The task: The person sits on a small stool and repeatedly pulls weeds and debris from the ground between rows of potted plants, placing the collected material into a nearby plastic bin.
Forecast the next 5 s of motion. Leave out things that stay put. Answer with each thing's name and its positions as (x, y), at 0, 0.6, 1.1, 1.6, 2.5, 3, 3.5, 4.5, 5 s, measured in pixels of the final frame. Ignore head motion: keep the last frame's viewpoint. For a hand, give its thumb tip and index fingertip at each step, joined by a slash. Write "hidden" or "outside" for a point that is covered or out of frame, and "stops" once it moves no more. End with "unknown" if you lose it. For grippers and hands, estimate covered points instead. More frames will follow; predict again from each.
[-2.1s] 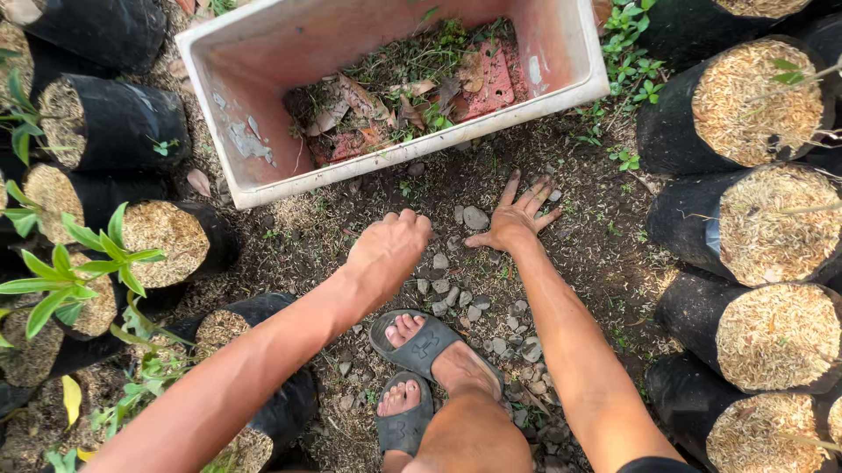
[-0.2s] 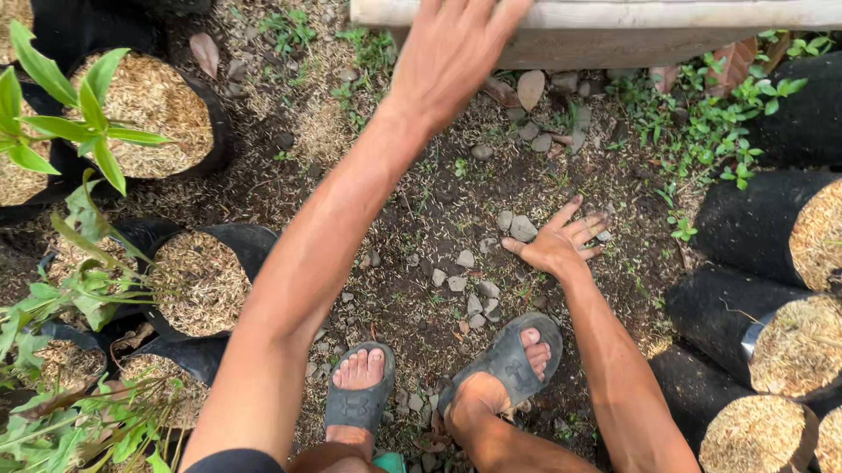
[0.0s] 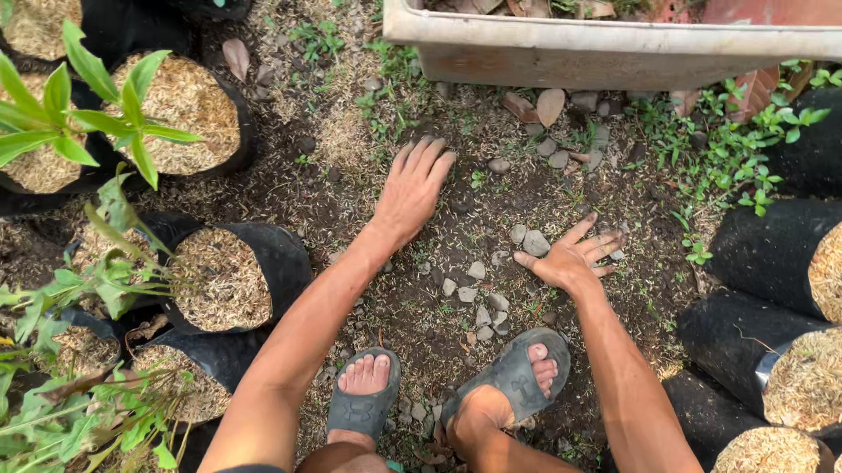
left hand: (437, 167)/(452, 138) (396, 135)/(373, 129) (372, 157)/(376, 150) (460, 36)/outside (387, 201)/(381, 201) (402, 214)/(408, 208) unknown

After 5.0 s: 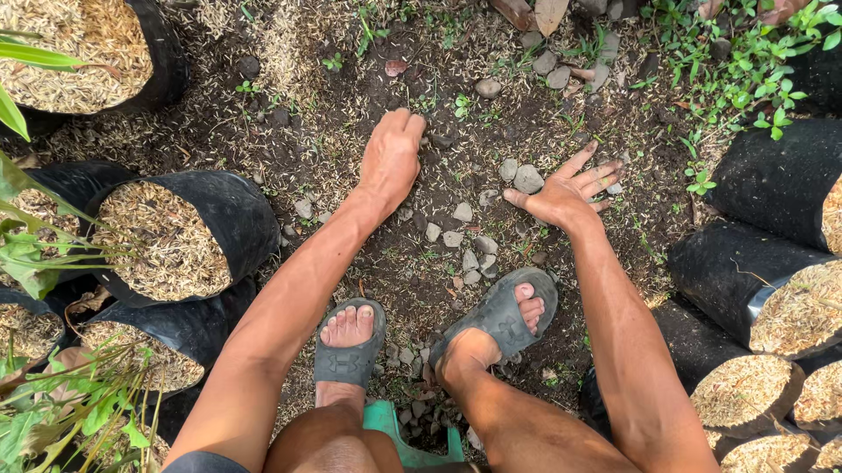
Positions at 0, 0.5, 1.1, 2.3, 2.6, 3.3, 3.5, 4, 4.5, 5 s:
handful of small green weeds: hidden hidden hidden hidden hidden hidden hidden hidden (600, 47) (541, 92)
left hand: (403, 140)/(415, 129) (563, 9)/outside (499, 94)/(521, 64) (529, 80)/(540, 73) outside (425, 149)/(354, 59) (422, 157)/(352, 65) stops
right hand: (504, 193)/(595, 151) (500, 194)/(596, 150) (497, 195)/(593, 153) (488, 195)/(582, 154) (490, 193)/(580, 153) (526, 118)/(573, 72) (474, 190)/(474, 164) (558, 65)/(577, 31) (591, 54)/(597, 29) (550, 93)/(540, 76)

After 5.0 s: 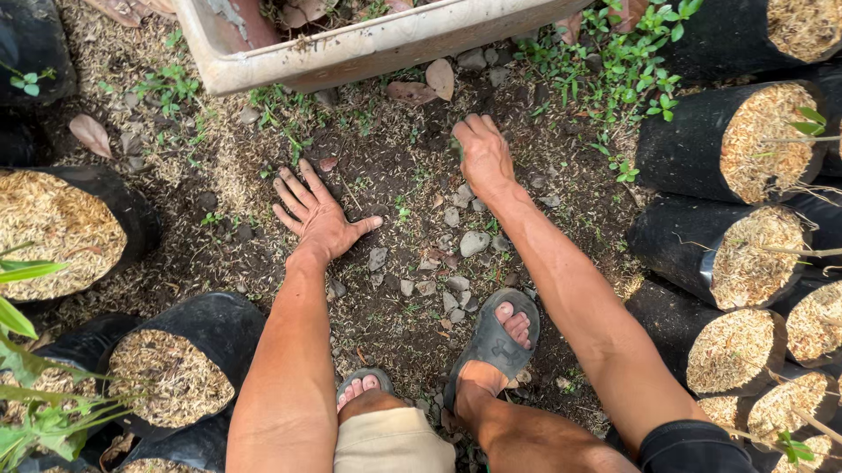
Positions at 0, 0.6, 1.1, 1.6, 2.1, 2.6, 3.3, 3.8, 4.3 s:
handful of small green weeds: (459, 139) (426, 174) (400, 208) outside hidden hidden hidden hidden hidden
bunch of leafy green weeds: (629, 118) (629, 118) (629, 118) (629, 118) (629, 118) (614, 110) (630, 90) (632, 85) (640, 83)
left hand: (384, 221)/(296, 165) (384, 221)/(297, 165) (381, 223)/(293, 165) (372, 223)/(287, 164) (368, 225)/(284, 165) (366, 225)/(280, 166) (356, 226)/(272, 166) stops
right hand: (467, 137)/(453, 127) (441, 179)/(423, 172) (410, 206)/(393, 200) (546, 117)/(582, 83) (599, 134)/(615, 105) (601, 124)/(605, 114) (595, 110)/(619, 85) (613, 95)/(619, 90) (607, 77)/(656, 62)

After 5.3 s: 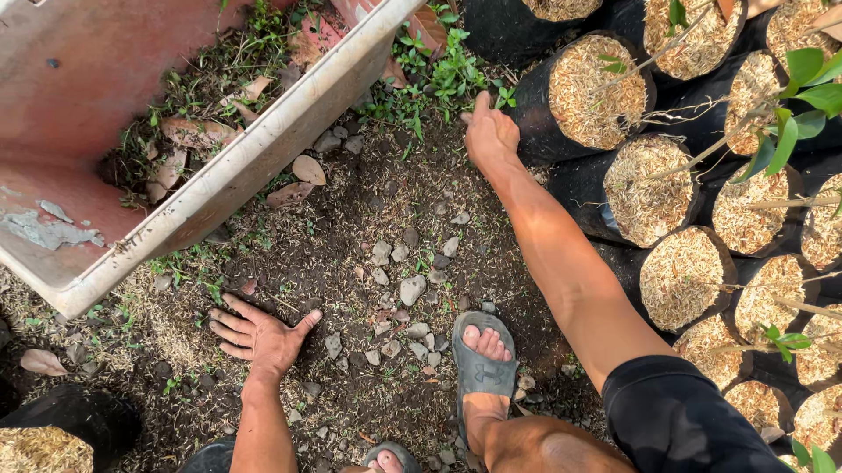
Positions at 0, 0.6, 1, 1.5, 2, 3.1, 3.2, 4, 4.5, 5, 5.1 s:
bunch of leafy green weeds: (474, 100) (468, 104) (416, 151) (480, 134) (403, 49) (192, 154) stops
left hand: (319, 314)/(222, 300) (321, 313)/(224, 300) (322, 312)/(225, 299) (323, 311)/(226, 297) (321, 312)/(224, 298) (325, 310)/(229, 297) (325, 307)/(229, 294) (321, 301)/(230, 287) (325, 299)/(229, 286) stops
right hand: (465, 106)/(487, 98) (474, 115)/(476, 95) (457, 161)/(447, 159) (487, 151)/(491, 146) (374, 71)/(369, 68) (458, 148)/(468, 132) (458, 145)/(455, 133) (432, 177)/(443, 146) (444, 161)/(453, 137) (465, 159)/(450, 146) (462, 165)/(450, 150)

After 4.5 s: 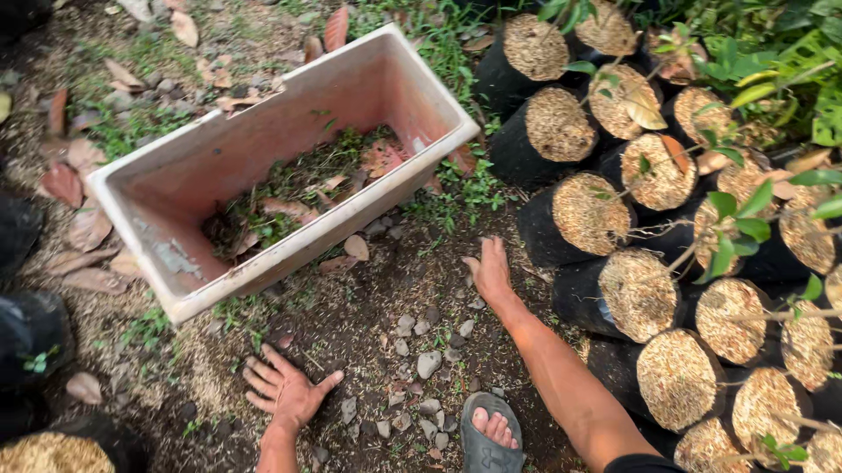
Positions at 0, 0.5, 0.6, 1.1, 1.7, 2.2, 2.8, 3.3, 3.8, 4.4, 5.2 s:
rectangular plastic bin: (287, 173) (287, 173) (287, 173) (287, 173) (287, 173) (287, 173) (305, 153) (244, 56) stops
sprig of weeds with roots: hidden (474, 250) (475, 254) (456, 262) (369, 201) hidden hidden hidden hidden hidden hidden
left hand: (341, 376)/(258, 350) (348, 371)/(264, 349) (348, 371)/(265, 349) (347, 371)/(266, 347) (355, 363)/(272, 339) (359, 350)/(274, 326) (360, 372)/(284, 347) (344, 393)/(277, 359) (342, 397)/(310, 352) (256, 244)/(213, 235) (194, 228)/(165, 222)
right hand: (465, 260)/(475, 241) (483, 260)/(471, 249) (480, 266)/(471, 252) (452, 269)/(450, 266) (385, 223)/(383, 176) (371, 357)/(369, 337) (366, 167)/(358, 179) (268, 66)/(264, 77) (253, 277)/(235, 246) (356, 214)/(361, 189) (355, 253)/(356, 180)

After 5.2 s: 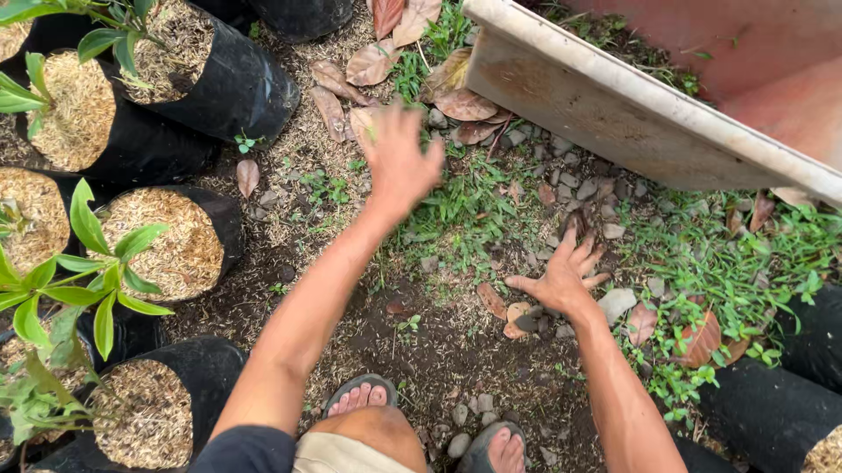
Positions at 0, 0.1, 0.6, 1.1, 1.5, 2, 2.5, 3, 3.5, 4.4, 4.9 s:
bunch of dry brown leaves with a small green leaf: (353, 95) (353, 95) (387, 152) (691, 27) (619, 63) stops
bunch of red, tan and yellow dry leaves: (401, 16) (401, 16) (401, 16) (401, 16) outside (454, 102) (458, 161) (598, 169) (531, 48) (616, 43) (616, 43)
large orange-brown leaf: (697, 339) (697, 339) (697, 339) (697, 339) (697, 339) (697, 339) (697, 339) (697, 339) (697, 339) (705, 323) (708, 327)
left hand: (438, 145)/(424, 115) (413, 104)/(385, 63) (392, 159)/(379, 155) outside outside (488, 134)/(456, 76) (454, 179)/(462, 158) (603, 169)/(611, 148) (519, 230)/(532, 173) (443, 251)/(449, 191) (429, 243)/(436, 186)
right hand: (507, 281)/(577, 229) (509, 284)/(580, 229) (507, 285)/(582, 232) (502, 285)/(575, 235) (505, 293)/(580, 242) (502, 297)/(577, 241) (495, 286)/(569, 230) (489, 280)/(557, 228) (490, 276)/(555, 220) (669, 304)/(714, 315) (718, 328)/(715, 318)

